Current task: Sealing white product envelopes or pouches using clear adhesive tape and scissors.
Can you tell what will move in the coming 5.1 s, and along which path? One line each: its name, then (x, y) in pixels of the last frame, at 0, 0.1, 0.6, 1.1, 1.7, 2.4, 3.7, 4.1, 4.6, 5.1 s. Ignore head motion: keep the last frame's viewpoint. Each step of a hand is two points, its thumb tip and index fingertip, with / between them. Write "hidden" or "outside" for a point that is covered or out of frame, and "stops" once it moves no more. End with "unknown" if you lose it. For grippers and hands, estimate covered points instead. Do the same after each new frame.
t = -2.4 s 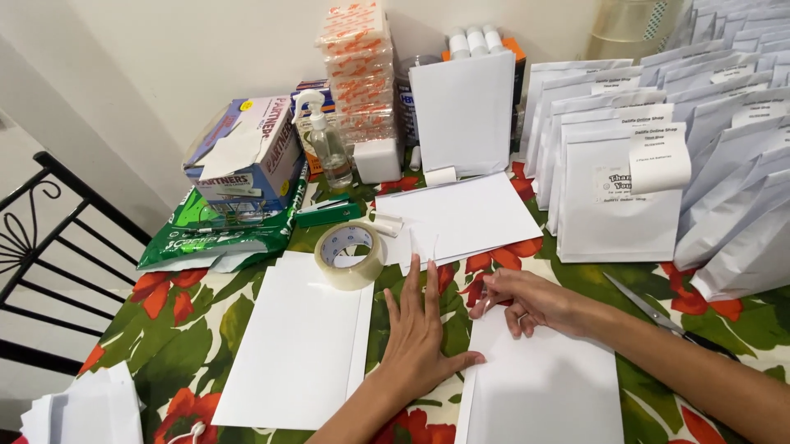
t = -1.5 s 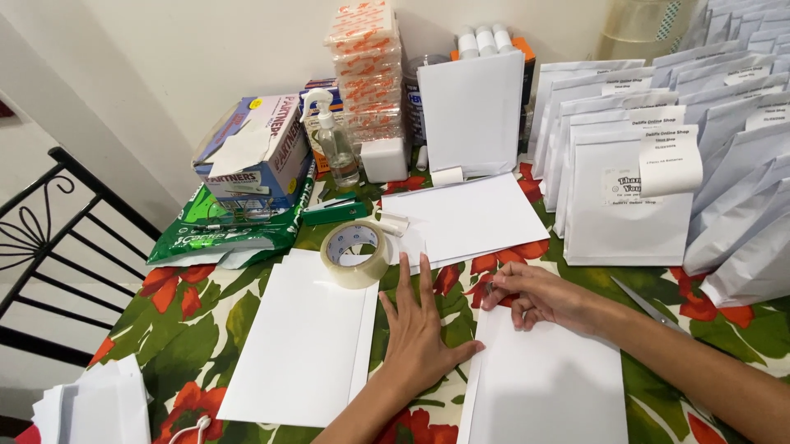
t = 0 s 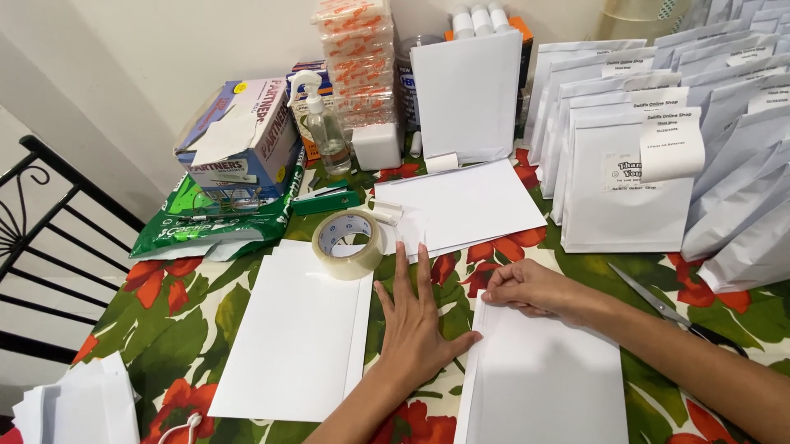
white paper envelope: (543, 379) (544, 379) (543, 380) (542, 379) (542, 383) (540, 386) (534, 384) (527, 333) (523, 337) (525, 341)
clear tape strip: hidden hidden hidden hidden hidden hidden hidden (428, 283) (455, 277) (528, 259)
clear tape strip: hidden (424, 234) (424, 234) (423, 234) (424, 236) (427, 237) (438, 243) hidden hidden hidden
right hand: (479, 297)/(498, 302) (479, 296)/(497, 302) (480, 299)/(496, 302) (475, 322)/(496, 304) (478, 290)/(502, 270) (484, 321)/(499, 279) (498, 313)/(496, 294) (486, 250)/(471, 231) (468, 274)/(465, 274) (545, 245)/(540, 249)

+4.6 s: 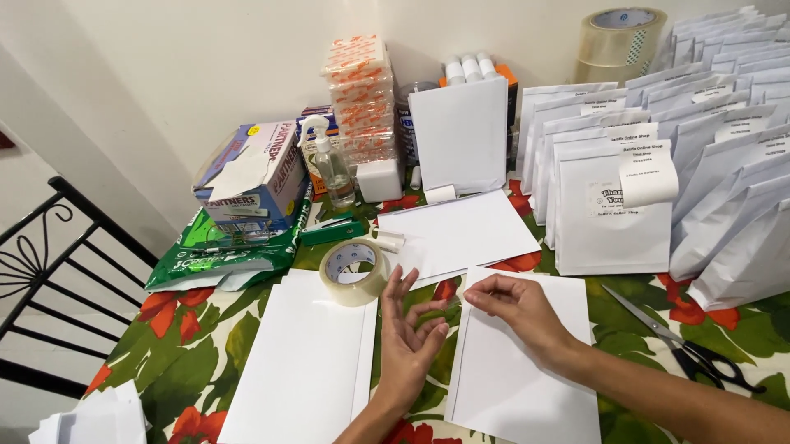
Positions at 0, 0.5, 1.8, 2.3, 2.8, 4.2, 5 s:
white paper envelope: (523, 355) (525, 359) (543, 373) (538, 368) (536, 364) stops
clear tape strip: (457, 300) (524, 281) (502, 338) (480, 337) (465, 337) stops
clear tape strip: hidden hidden (470, 253) (464, 263) (455, 259) stops
clear tape strip: hidden hidden (457, 250) (449, 262) stops
left hand: (445, 323)/(397, 267) (457, 331)/(419, 281) (474, 348)/(462, 264) (481, 383)/(456, 276) (479, 382)/(451, 272) stops
right hand: (468, 296)/(466, 296) (538, 268)/(535, 271) (515, 342)/(511, 331) (480, 323)/(492, 330) (463, 326)/(477, 330) (464, 361)/(474, 334) (460, 354)/(469, 298)

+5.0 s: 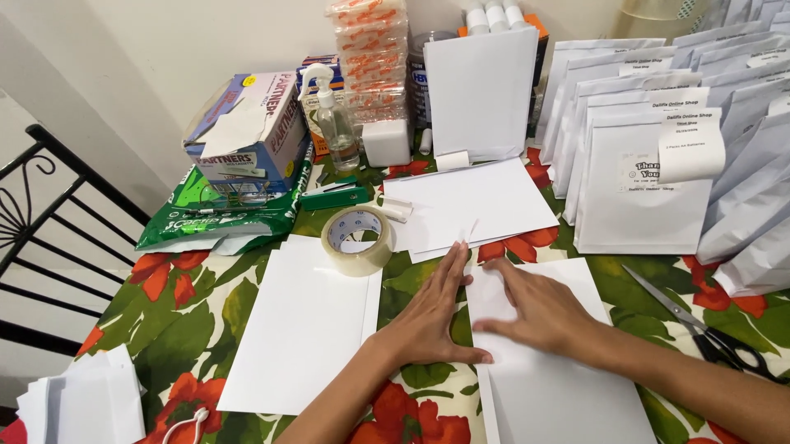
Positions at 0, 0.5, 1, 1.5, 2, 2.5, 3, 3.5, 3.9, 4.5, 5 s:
white paper envelope: (553, 347) (555, 354) (555, 354) (550, 348) (542, 344) (533, 293) stops
clear tape strip: (473, 231) (493, 242) (509, 245) (558, 269) (545, 259) (509, 255) (503, 274) (476, 292) (468, 294) stops
clear tape strip: (462, 232) (448, 208) (440, 218) (436, 230) (420, 218) (426, 186) (449, 218) (449, 229) stops
left hand: (490, 363)/(466, 247) (461, 310)/(440, 222) (493, 325)/(434, 227) (496, 325)/(431, 244) (467, 279)/(417, 227) (460, 243)/(422, 197) (480, 318)/(442, 228) (482, 349)/(443, 239) stops
right hand: (472, 329)/(483, 272) (504, 254)/(495, 254) (528, 240)/(526, 243) (578, 283)/(577, 250) (582, 304)/(563, 260) (546, 289)/(524, 254) (541, 286)/(522, 269) (477, 283)/(486, 290) (462, 285)/(486, 288) (458, 284)/(479, 294) (471, 293)/(478, 297)

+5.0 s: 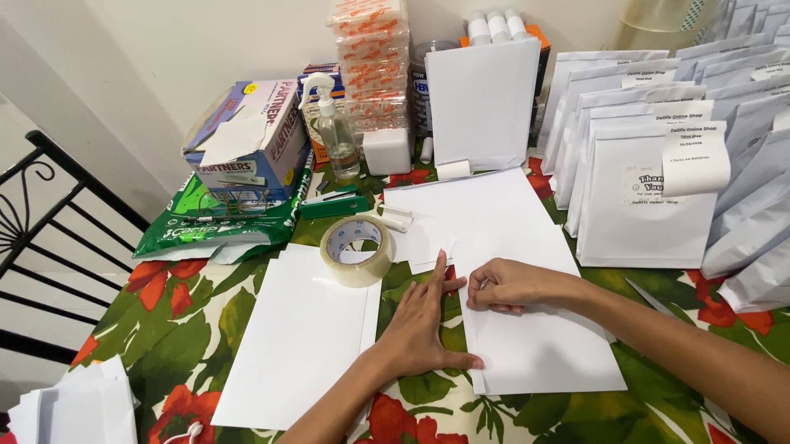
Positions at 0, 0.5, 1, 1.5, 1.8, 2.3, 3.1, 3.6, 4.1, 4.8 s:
clear tape strip: (447, 241) (446, 241) (447, 243) (445, 246) (441, 236) (471, 241) (494, 338) (479, 357) (472, 366) (473, 366)
left hand: (484, 369)/(442, 252) (483, 368)/(440, 252) (481, 370)/(441, 254) (482, 371)/(439, 256) (473, 363)/(435, 247) (452, 331)/(461, 255) (475, 352)/(463, 293) (475, 392)/(464, 304) (472, 397)/(464, 304) (475, 398)/(464, 303)
right hand: (471, 306)/(479, 311) (464, 332)/(475, 310) (461, 320)/(474, 278) (465, 333)/(474, 281) (482, 308)/(475, 278) (482, 232)/(484, 240) (504, 317)/(505, 324) (485, 342)/(495, 348) (474, 356)/(485, 361) (476, 358)/(481, 361)

